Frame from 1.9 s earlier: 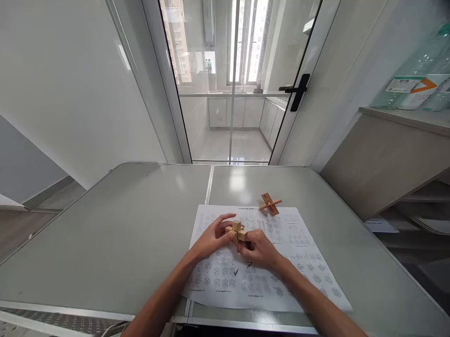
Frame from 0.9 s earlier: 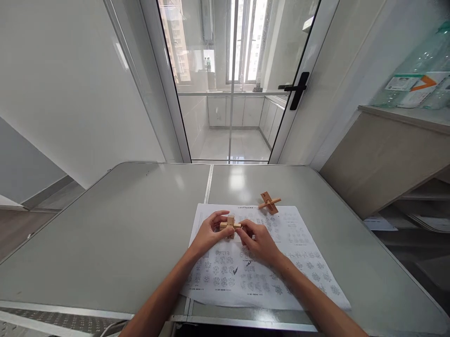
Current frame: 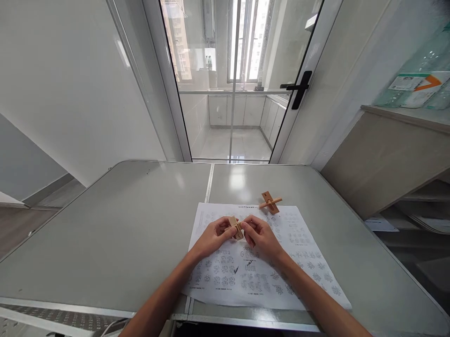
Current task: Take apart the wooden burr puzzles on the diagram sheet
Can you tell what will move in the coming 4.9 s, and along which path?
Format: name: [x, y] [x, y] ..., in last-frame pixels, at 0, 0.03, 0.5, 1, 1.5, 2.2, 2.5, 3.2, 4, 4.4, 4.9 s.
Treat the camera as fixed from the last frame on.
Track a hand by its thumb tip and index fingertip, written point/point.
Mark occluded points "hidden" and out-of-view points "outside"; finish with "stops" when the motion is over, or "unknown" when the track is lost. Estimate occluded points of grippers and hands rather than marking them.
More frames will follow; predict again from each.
left hand: [237, 229]/[240, 224] [237, 229]/[239, 222] [240, 241]/[234, 213] [242, 239]/[233, 214] [239, 241]/[233, 216] [237, 242]/[234, 216] [240, 238]/[232, 214] [240, 234]/[233, 215] [243, 246]/[239, 225] [232, 234]/[227, 212] [240, 236]/[238, 226]
right hand: [242, 223]/[243, 230] [241, 223]/[243, 229] [237, 233]/[239, 236] [237, 232]/[243, 237] [236, 233]/[237, 239] [237, 237]/[241, 245] [238, 230]/[240, 229] [238, 229]/[238, 227] [241, 224]/[236, 222] [247, 218]/[243, 221] [243, 222]/[238, 223]

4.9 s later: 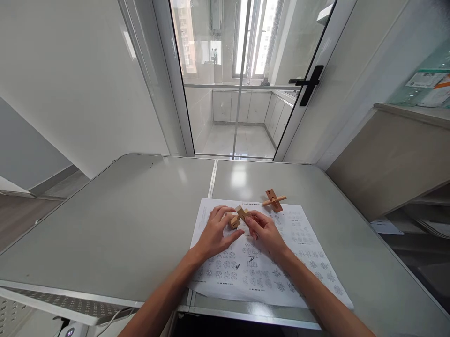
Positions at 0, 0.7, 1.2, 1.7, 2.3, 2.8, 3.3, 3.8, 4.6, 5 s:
left hand: [243, 232]/[240, 222] [239, 225]/[242, 223] [240, 226]/[242, 223] [241, 227]/[243, 229] [239, 226]/[239, 227] [231, 215]/[231, 209] [224, 212]/[225, 211] [228, 219]/[226, 219] [230, 221]/[227, 223] [236, 228]/[232, 210]
right hand: [246, 218]/[241, 219] [245, 218]/[244, 224] [246, 217]/[247, 226] [248, 218]/[247, 234] [245, 229]/[249, 254] [246, 218]/[243, 225] [247, 216]/[244, 209] [247, 216]/[244, 206] [242, 222]/[238, 215] [241, 227]/[237, 217]

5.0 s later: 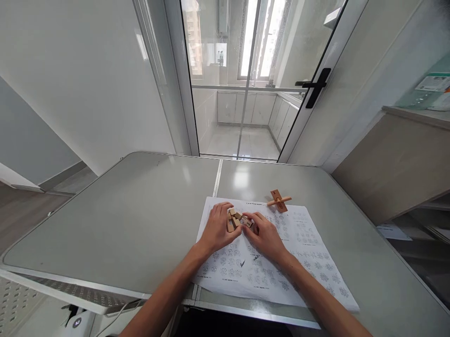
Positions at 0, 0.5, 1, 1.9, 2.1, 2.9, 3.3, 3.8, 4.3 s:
light wooden block burr puzzle: [238, 220] [240, 223] [240, 224] [218, 209] [214, 205] [214, 200] [215, 201] [209, 201] [209, 201]
brown wooden cross puzzle: [279, 201] [279, 201] [279, 201] [279, 201] [279, 201] [279, 200] [279, 198] [251, 209] [240, 217]
left hand: [241, 226]/[236, 208] [242, 229]/[239, 211] [246, 237]/[243, 214] [224, 209]/[220, 200] [221, 204]/[215, 196] [221, 202]/[214, 193] [222, 202]/[215, 190] [237, 217]/[234, 195] [244, 236]/[243, 200]
right hand: [245, 226]/[241, 216] [247, 223]/[245, 216] [246, 220]/[244, 218] [247, 223]/[243, 222] [247, 224]/[243, 225] [284, 198]/[271, 205] [276, 201]/[273, 203] [249, 216]/[246, 226] [246, 221]/[248, 234]

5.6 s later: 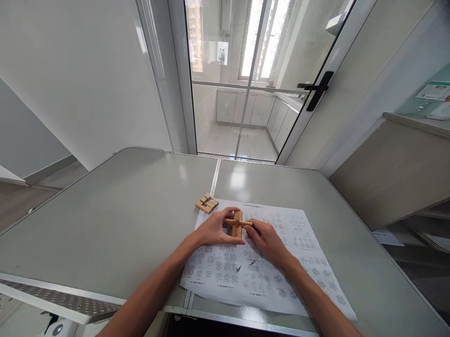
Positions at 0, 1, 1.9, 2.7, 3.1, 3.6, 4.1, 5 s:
left hand: [244, 247]/[242, 212] [243, 244]/[241, 212] [244, 236]/[243, 213] [243, 239]/[242, 206] [243, 240]/[243, 206] [243, 240]/[245, 204] [244, 242]/[245, 206] [244, 236]/[240, 208]
right hand: [246, 226]/[244, 233] [247, 226]/[244, 229] [249, 220]/[248, 226] [256, 215]/[253, 217] [253, 217]/[251, 225] [252, 218]/[257, 228] [251, 218]/[254, 228] [249, 222]/[245, 218]

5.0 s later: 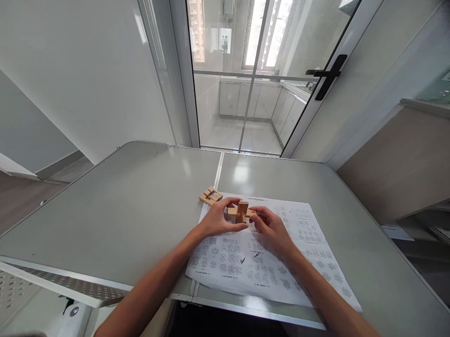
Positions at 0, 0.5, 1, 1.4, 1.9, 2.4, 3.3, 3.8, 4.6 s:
brown wooden cross puzzle: [241, 213] [242, 212] [241, 214] [241, 218] [240, 217] [240, 221] [237, 227] [241, 230] [252, 216]
brown slotted wooden slat: hidden hidden hidden hidden hidden hidden [225, 202] [232, 219] hidden
brown notched wooden slat: hidden hidden hidden hidden hidden hidden [234, 229] [237, 234] [247, 218]
left hand: [247, 228]/[243, 201] [246, 224]/[243, 202] [249, 227]/[248, 200] [252, 234]/[249, 201] [251, 232]/[246, 199] [253, 235]/[249, 201] [234, 205]/[226, 189] [239, 226]/[246, 208] [229, 213]/[240, 202]
right hand: [252, 215]/[248, 211] [251, 216]/[249, 214] [244, 225]/[244, 225] [245, 230]/[244, 231] [247, 221]/[242, 218] [248, 220]/[242, 225] [247, 221]/[247, 231] [248, 222]/[248, 231] [260, 209]/[259, 219]

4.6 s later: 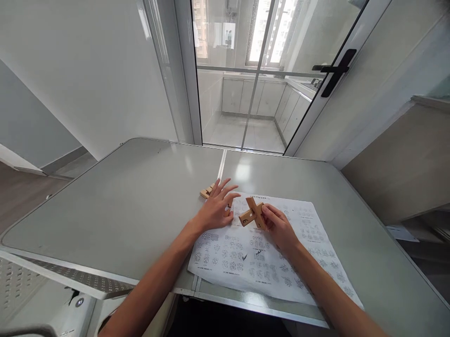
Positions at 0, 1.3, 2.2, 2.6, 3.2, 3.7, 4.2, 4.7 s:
brown wooden cross puzzle: [255, 213] [254, 209] [267, 213] [267, 212] [269, 214] [270, 213] [284, 210] [262, 208]
brown notched wooden slat: [250, 215] [252, 208] [253, 209] [253, 209] [254, 209] [253, 208] [242, 192] [240, 203]
left hand: [231, 211]/[243, 199] [243, 201]/[243, 206] [245, 204]/[245, 208] [245, 204]/[246, 208] [245, 203]/[247, 207] [246, 203]/[247, 207] [232, 190]/[233, 196] [237, 205]/[238, 203]
right hand: [263, 207]/[261, 216] [267, 206]/[251, 204] [269, 208]/[260, 207] [268, 211]/[261, 205] [270, 212]/[261, 207] [271, 211]/[262, 207] [281, 205]/[274, 206] [263, 206]/[261, 198]

